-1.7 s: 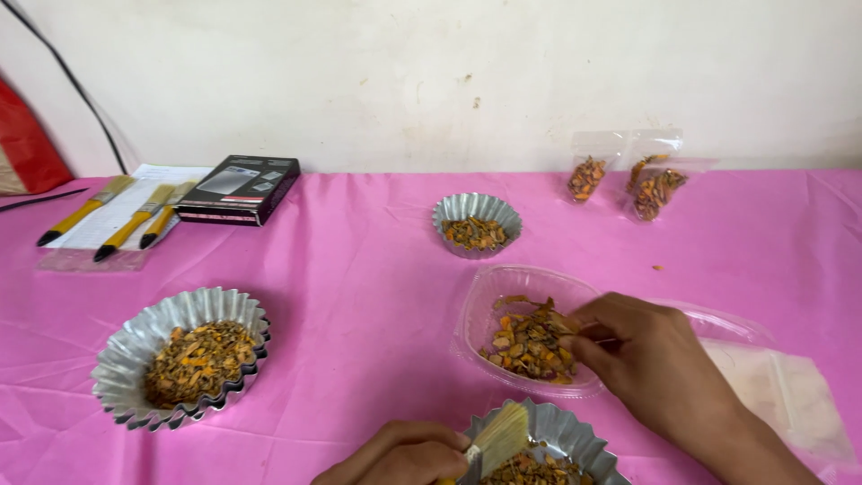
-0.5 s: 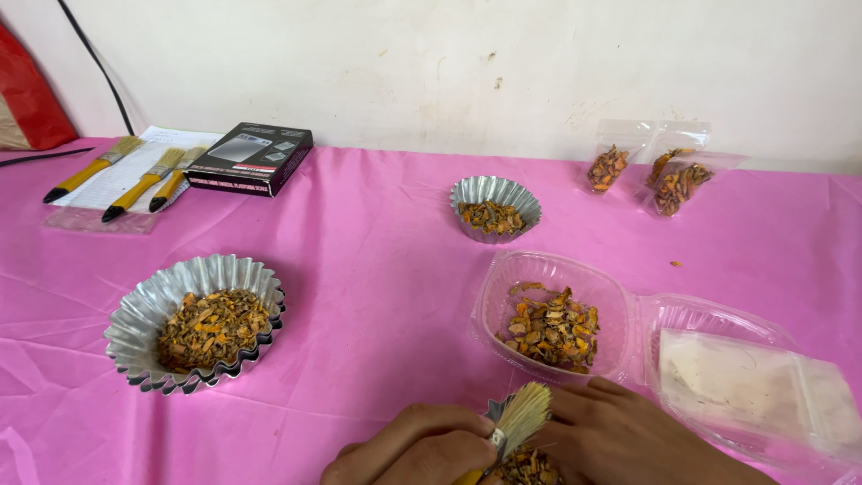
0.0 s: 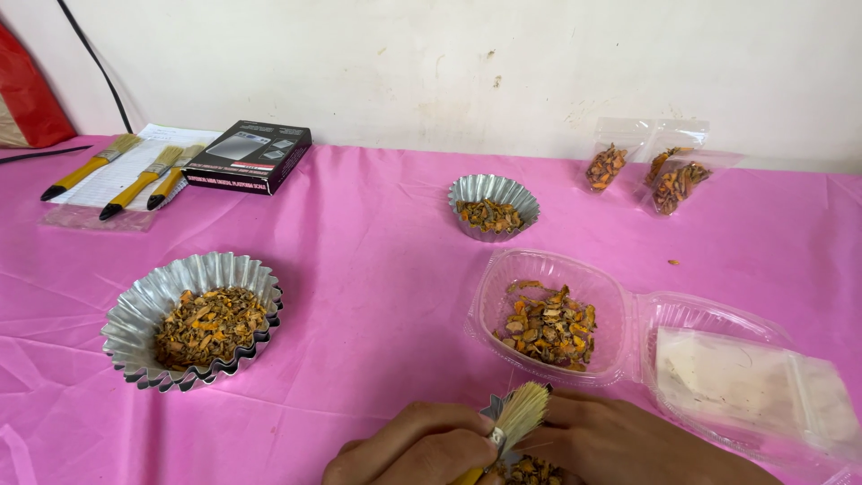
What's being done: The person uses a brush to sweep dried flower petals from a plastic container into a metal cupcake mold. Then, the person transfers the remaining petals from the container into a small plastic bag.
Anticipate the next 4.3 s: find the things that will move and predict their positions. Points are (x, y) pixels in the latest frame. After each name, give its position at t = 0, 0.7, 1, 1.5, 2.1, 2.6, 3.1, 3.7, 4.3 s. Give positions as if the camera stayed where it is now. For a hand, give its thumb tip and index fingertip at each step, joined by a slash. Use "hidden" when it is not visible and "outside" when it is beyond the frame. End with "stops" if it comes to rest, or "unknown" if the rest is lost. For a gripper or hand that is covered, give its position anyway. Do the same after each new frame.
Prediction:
yellow-handled paintbrush: (501, 435) (499, 439) (501, 439) (492, 447) (489, 454) (501, 460) (510, 452) (497, 453) (501, 464)
left hand: (493, 456)/(500, 462) (491, 450)/(497, 456) (494, 450)/(504, 458) (496, 462)/(490, 468) (488, 472)/(476, 482) (496, 464)/(493, 476) (497, 469)/(507, 476) (489, 462)/(489, 474) (498, 471)/(496, 477)
right hand: outside/(501, 461) (538, 478)/(518, 481) outside/(511, 482) (538, 433)/(553, 445) (553, 419)/(555, 433) (579, 343)/(571, 364) (599, 459)/(572, 452) (554, 429)/(571, 445) (619, 474)/(629, 471)

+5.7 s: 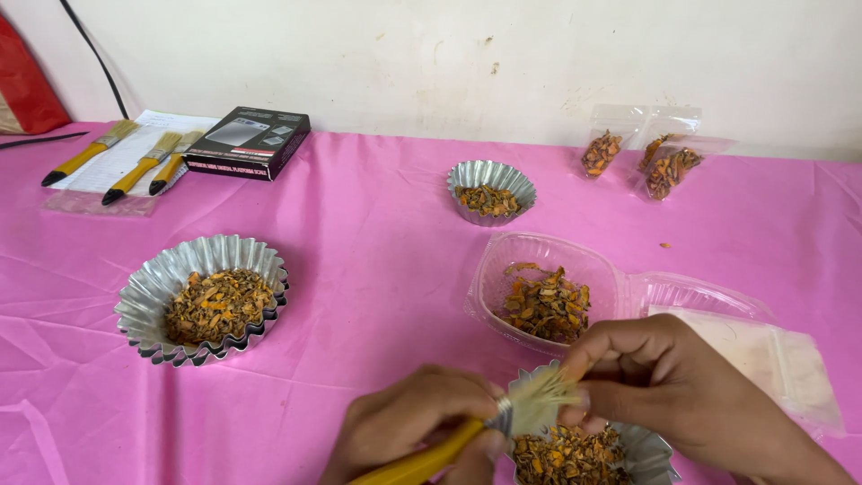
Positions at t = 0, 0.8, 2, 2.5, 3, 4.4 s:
yellow-handled paintbrush: (469, 431) (495, 426) (478, 430) (485, 427) (527, 460) (504, 434)
left hand: (490, 437)/(496, 415) (485, 421)/(500, 424) (483, 428)/(486, 435) (483, 428)/(489, 429) (500, 468)/outside (492, 438)/(492, 456)
right hand: (565, 397)/(558, 392) (585, 425)/(577, 432) (570, 339)/(563, 329) (535, 439)/(540, 441) (570, 429)/(563, 434) (545, 429)/(532, 423)

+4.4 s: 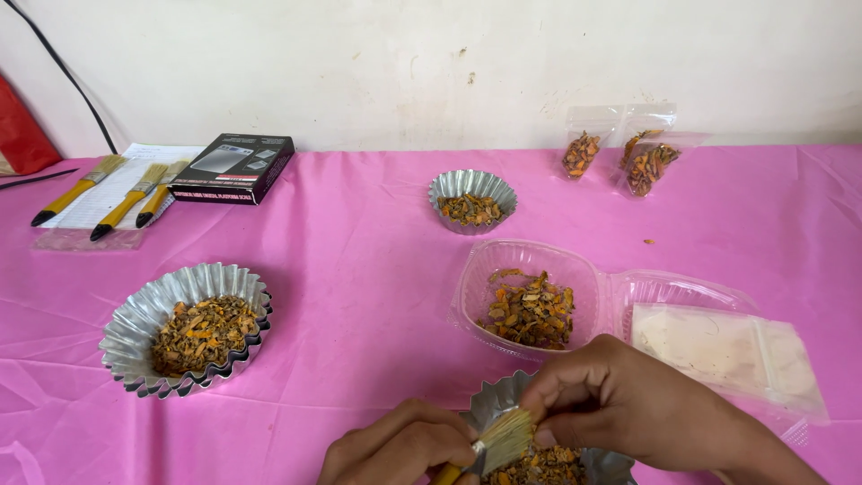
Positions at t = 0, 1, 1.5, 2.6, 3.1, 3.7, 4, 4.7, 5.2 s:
yellow-handled paintbrush: (482, 449) (476, 444) (473, 440) (468, 443) (482, 450) (490, 452) (480, 444) outside outside
large fluted metal mold: (545, 445) (545, 445) (545, 445) (545, 445) (545, 445) (545, 445) (545, 445) outside (259, 320)
left hand: (471, 453)/(470, 471) (481, 451)/(479, 451) (477, 446)/(476, 448) (476, 451)/(474, 444) (480, 452)/(473, 460) (469, 448)/(476, 465) (473, 451)/(474, 454) outside/(397, 457) (48, 358)/(58, 324)
right hand: (533, 438)/(519, 433) (552, 350)/(526, 308) (534, 450)/(527, 451) (524, 452)/(533, 459) (534, 427)/(539, 436) (540, 383)/(531, 399) (567, 316)/(567, 320) (621, 417)/(618, 424) (387, 252)/(387, 258)

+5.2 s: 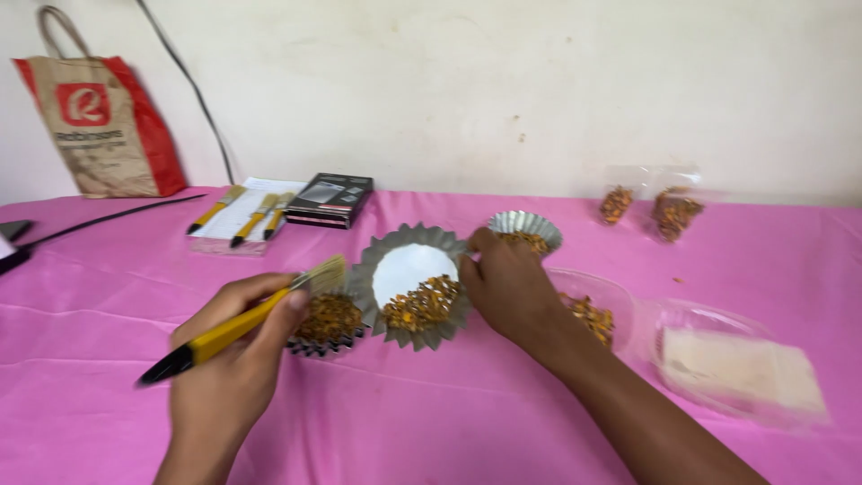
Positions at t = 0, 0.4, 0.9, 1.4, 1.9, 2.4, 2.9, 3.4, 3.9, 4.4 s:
yellow-handled paintbrush: (249, 319) (198, 306) (261, 305) (259, 317) (297, 330) (274, 333) (294, 326) (260, 323) (275, 326) (204, 318)
large fluted metal mold: (412, 286) (323, 256) (300, 260) (296, 263) (288, 269) (307, 259) (294, 263) (294, 267) (310, 276) (402, 225)
left hand: (296, 296)/(291, 280) (231, 289)/(234, 270) (278, 304)/(284, 283) (280, 315)/(284, 289) (311, 322)/(321, 302) (293, 325)/(301, 304) (305, 331)/(311, 304) (282, 303)/(282, 282) (296, 321)/(296, 321) (252, 317)/(261, 294)
right hand: (473, 260)/(470, 265) (379, 226)/(388, 226) (356, 236)/(367, 239) (356, 250)/(362, 255) (356, 251)/(367, 261) (375, 248)/(381, 260) (369, 248)/(375, 259) (361, 246)/(369, 253) (374, 243)/(380, 250) (457, 232)/(461, 236)

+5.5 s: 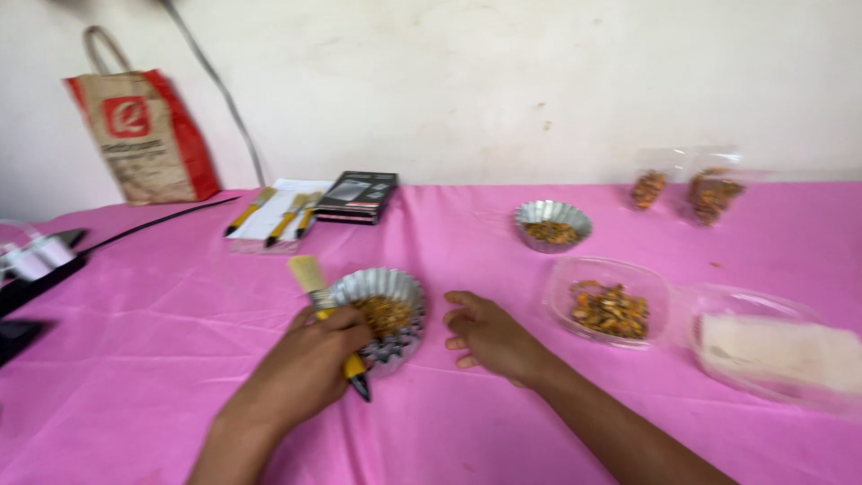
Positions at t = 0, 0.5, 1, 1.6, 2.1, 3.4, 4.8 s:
yellow-handled paintbrush: (331, 327) (354, 297) (379, 336) stops
stack of fluted metal molds with petals: (373, 315) (384, 329) (365, 320) stops
left hand: (348, 366)/(367, 355) (381, 335)/(398, 309) (398, 386)/(406, 298) (844, 411)/(818, 370) outside/(817, 365) outside outside
right hand: (452, 319)/(448, 300) (749, 403)/(763, 346) (834, 445)/(813, 404) outside outside outside outside

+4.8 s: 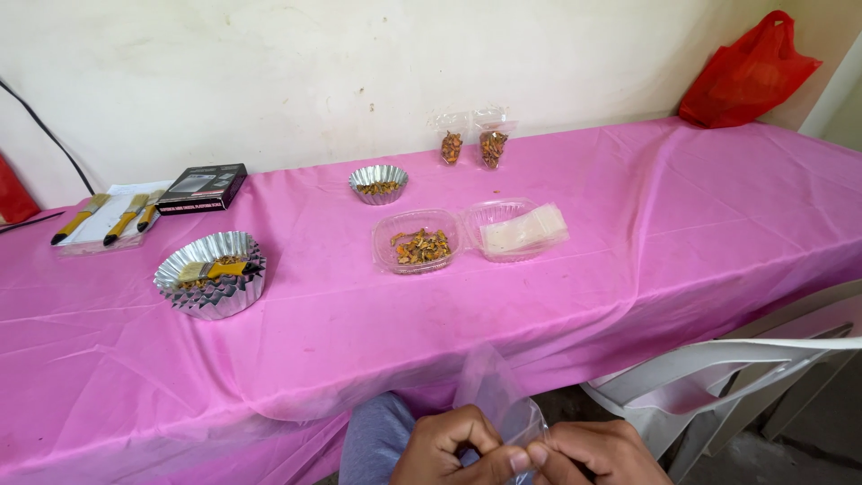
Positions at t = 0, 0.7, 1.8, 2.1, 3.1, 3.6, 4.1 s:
small clear plastic bag: (498, 404) (507, 400) (507, 456) (482, 454) (465, 347) (446, 330) (441, 341)
left hand: (524, 455)/(490, 469) (517, 449)/(507, 444) (495, 469)/(527, 440) (511, 474)/(507, 436) (473, 373)/(465, 336) (451, 360)/(447, 339) (438, 372)/(429, 331)
right hand: (531, 447)/(549, 468) (552, 453)/(576, 463) (510, 448)/(500, 402) (508, 470)/(509, 398) (515, 329)/(515, 307) (558, 309)/(540, 322) (495, 329)/(494, 309)

